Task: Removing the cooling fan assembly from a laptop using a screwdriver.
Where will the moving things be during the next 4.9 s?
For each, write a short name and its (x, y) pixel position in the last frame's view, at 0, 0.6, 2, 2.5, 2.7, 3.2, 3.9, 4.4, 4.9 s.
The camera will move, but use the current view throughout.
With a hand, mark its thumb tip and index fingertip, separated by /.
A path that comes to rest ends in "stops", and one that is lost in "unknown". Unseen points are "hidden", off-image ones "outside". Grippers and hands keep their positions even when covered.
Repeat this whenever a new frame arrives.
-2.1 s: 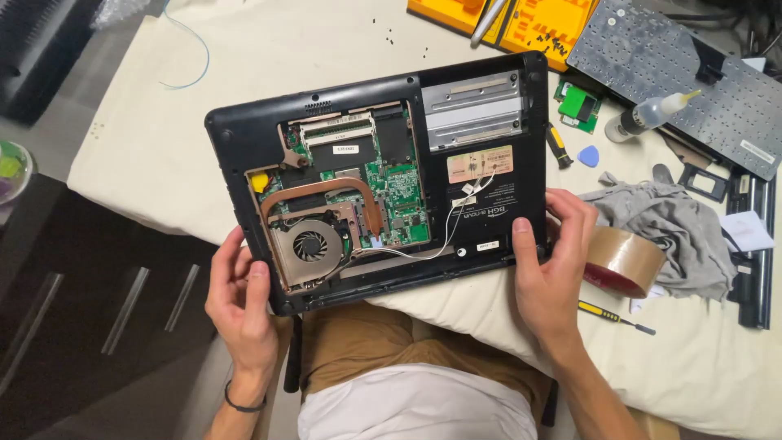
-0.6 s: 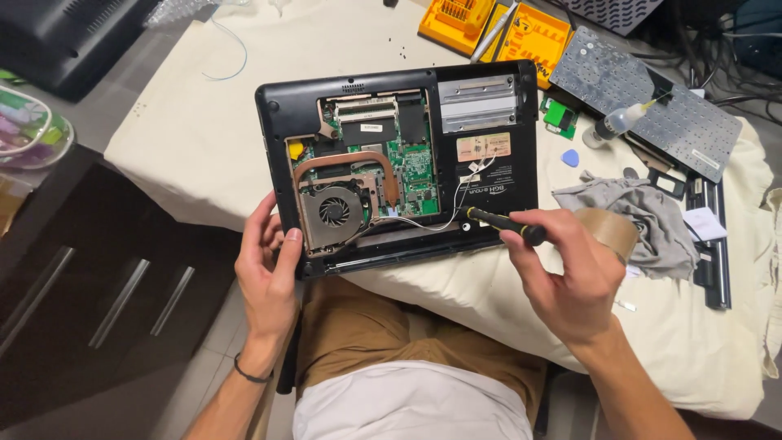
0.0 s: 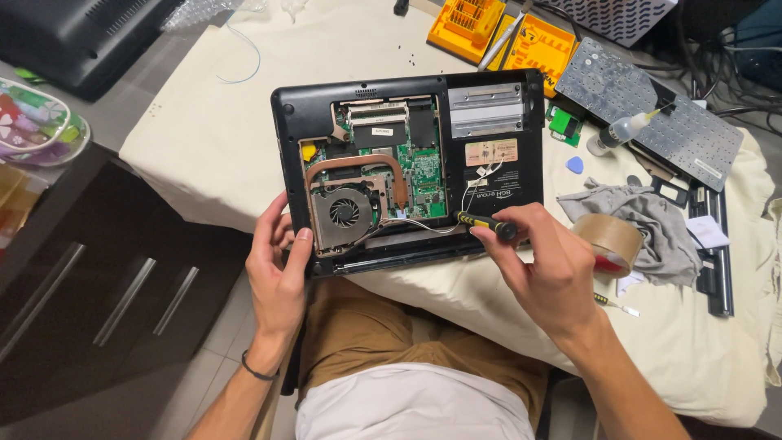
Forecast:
black and yellow screwdriver: (484, 224) (468, 221) (459, 217) stops
right hand: (484, 227)/(500, 219) (473, 225)/(475, 220) (464, 213)/(473, 220) (457, 213)/(479, 220) (441, 234)/(474, 203) (475, 236)/(466, 215) (474, 217)/(476, 224) (469, 219)/(473, 221) (476, 223)/(471, 222)

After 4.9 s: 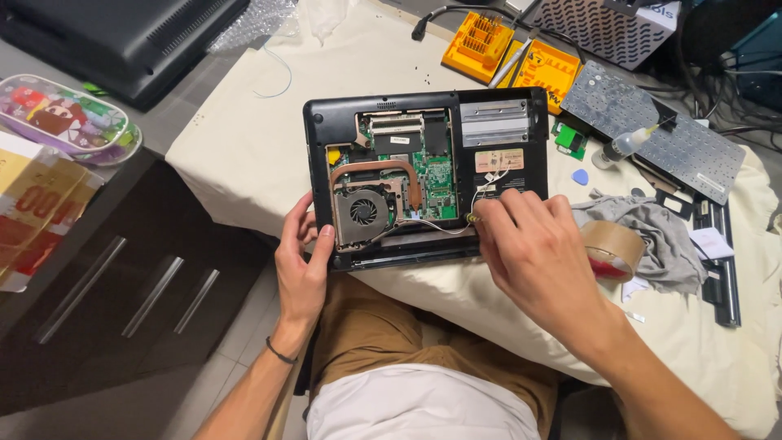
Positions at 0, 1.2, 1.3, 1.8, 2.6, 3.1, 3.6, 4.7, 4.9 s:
black and yellow screwdriver: (474, 219) (491, 224) (495, 224) (489, 222) (483, 219) (472, 218) stops
right hand: (488, 223)/(483, 221) (502, 229)/(499, 226) (506, 231)/(506, 227) (500, 227)/(497, 227) (490, 217)/(499, 221) (484, 217)/(489, 231) (471, 229)/(487, 221) (493, 223)/(494, 228) (489, 223)/(492, 227)

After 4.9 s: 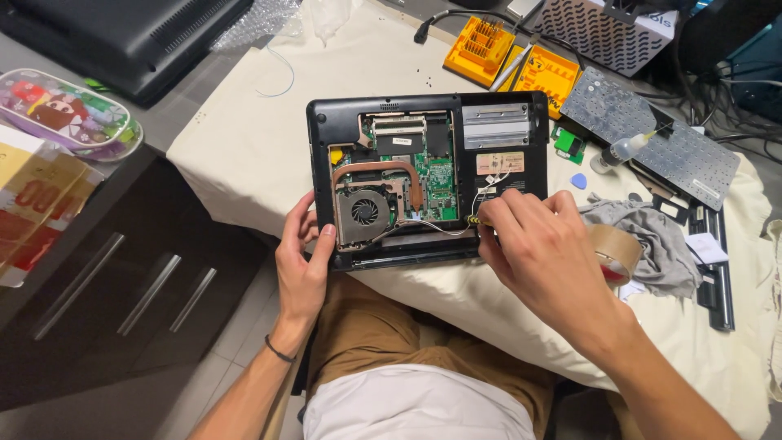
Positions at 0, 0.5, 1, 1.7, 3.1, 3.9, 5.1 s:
black and yellow screwdriver: (475, 221) (481, 224) (481, 223) (508, 216) (596, 94) (413, 234) hidden
left hand: (329, 227)/(316, 194) (329, 227)/(315, 193) (329, 228)/(316, 194) (329, 227)/(315, 193) (332, 227)/(318, 191) (327, 230)/(311, 194) (283, 222)/(312, 191)
right hand: (489, 224)/(492, 228) (492, 224)/(495, 231) (497, 222)/(498, 230) (514, 220)/(519, 218) (608, 90)/(618, 92) (421, 239)/(422, 244) (427, 245)/(406, 240)

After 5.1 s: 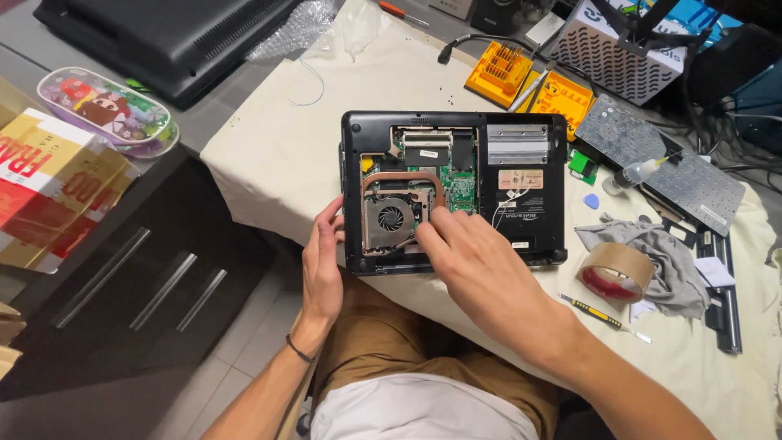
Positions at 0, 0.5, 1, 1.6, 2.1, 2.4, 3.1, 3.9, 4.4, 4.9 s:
right hand: (452, 255)/(434, 248) (441, 252)/(437, 248) (435, 244)/(440, 246) (438, 254)/(427, 248) (435, 239)/(441, 236) (438, 246)/(436, 237) (447, 249)/(427, 227) (449, 244)/(445, 242) (439, 241)/(442, 242) (444, 246)/(444, 247)

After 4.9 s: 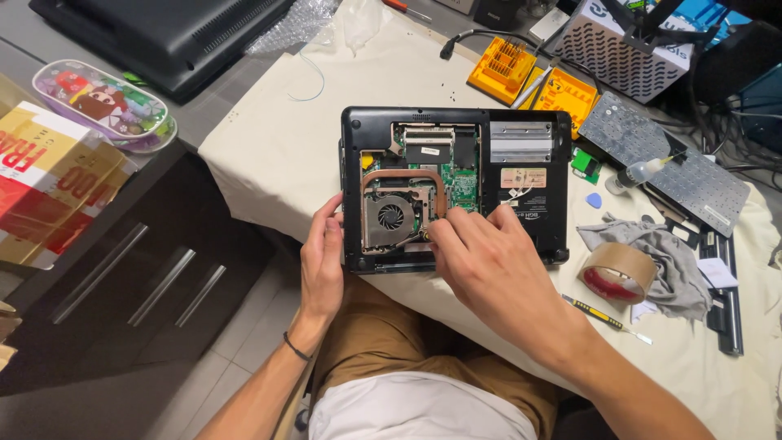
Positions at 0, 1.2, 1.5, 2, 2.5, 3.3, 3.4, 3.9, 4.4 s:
black and yellow screwdriver: hidden (614, 131) (637, 82) (603, 111) (593, 150) (577, 211) stops
right hand: (445, 245)/(445, 247) (607, 128)/(632, 121) (637, 77)/(656, 70) (605, 112)/(619, 106) (571, 188)/(588, 190) (445, 282)/(444, 276) (426, 277)/(422, 273) (413, 268)/(413, 271) (413, 268)/(416, 272)

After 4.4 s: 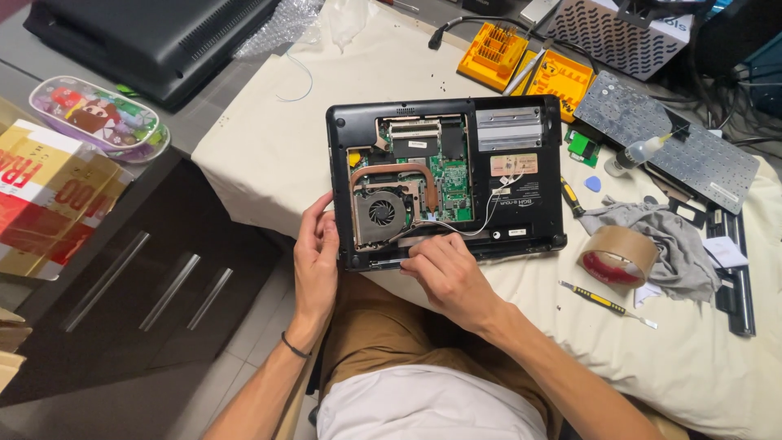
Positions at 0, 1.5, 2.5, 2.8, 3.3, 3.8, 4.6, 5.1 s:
thin white antenna wires: (480, 230) (483, 209) (472, 210) (474, 213) (480, 203) (480, 208) (474, 216) (477, 203)
right hand: (404, 264)/(406, 267) (430, 231)/(433, 221) (444, 228)/(441, 224) (452, 229)/(448, 228) (458, 226)/(446, 225) (452, 228)/(446, 229) (434, 223)/(437, 224) (485, 205)/(486, 206)

